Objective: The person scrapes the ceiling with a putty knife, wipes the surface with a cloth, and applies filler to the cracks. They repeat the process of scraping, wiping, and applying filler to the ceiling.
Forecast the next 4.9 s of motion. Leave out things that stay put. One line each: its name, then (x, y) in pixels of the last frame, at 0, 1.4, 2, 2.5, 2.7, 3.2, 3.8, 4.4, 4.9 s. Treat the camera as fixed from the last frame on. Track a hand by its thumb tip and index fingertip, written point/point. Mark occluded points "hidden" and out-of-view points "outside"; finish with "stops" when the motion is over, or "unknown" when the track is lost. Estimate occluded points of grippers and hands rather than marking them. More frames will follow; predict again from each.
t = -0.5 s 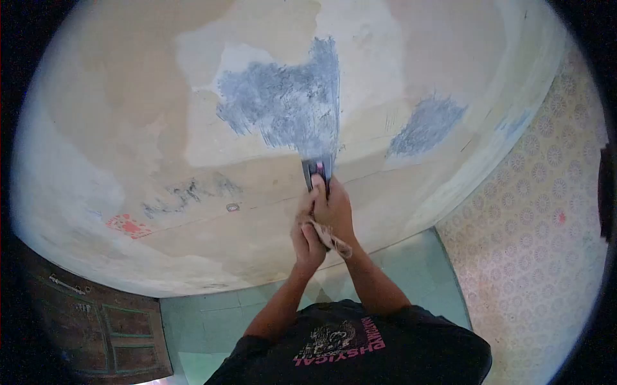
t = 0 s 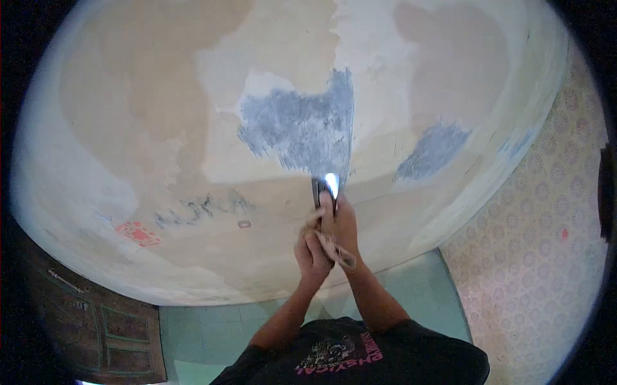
putty knife with green-black handle: (326, 200) (331, 202) (327, 200) (328, 234) (345, 290) (367, 314) (390, 306) (378, 310) (373, 310)
small beige cloth: (334, 248) (334, 246) (329, 242) (330, 253) (337, 288) (286, 252) (341, 186) (331, 159) (309, 139)
left hand: (307, 231)/(318, 215) (311, 228)/(325, 218) (306, 223)/(318, 214) (313, 242)/(324, 239) (322, 280)/(327, 281) (301, 258)/(282, 247) (329, 210)/(341, 185) (325, 191)/(334, 160) (307, 184)/(321, 131)
right hand: (323, 193)/(320, 203) (328, 196)/(326, 204) (324, 194)/(324, 200) (325, 218)/(324, 226) (344, 268)/(341, 274) (365, 295)/(366, 304) (392, 286)/(391, 294) (377, 291)/(376, 299) (372, 298)/(371, 303)

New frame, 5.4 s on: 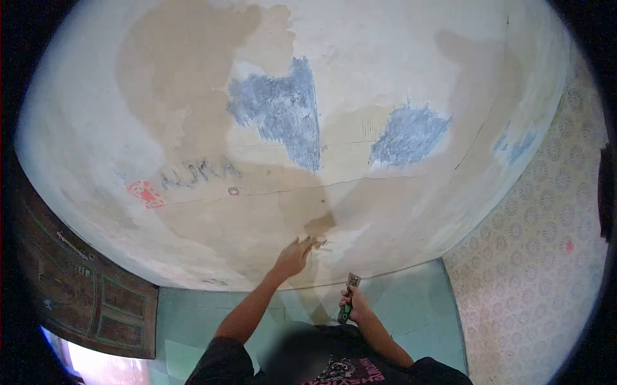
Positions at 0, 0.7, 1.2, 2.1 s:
putty knife with green-black handle: (348, 297) (324, 187) (318, 166) (319, 160)
small beige cloth: (312, 244) (306, 247) (315, 211) (321, 208)
left hand: (308, 249)/(314, 236) (296, 229)/(299, 229) (306, 199)/(304, 194) (302, 199)/(312, 200)
right hand: (350, 284)/(347, 288) (321, 182)/(324, 155) (318, 166)/(309, 167) (310, 172)/(308, 166)

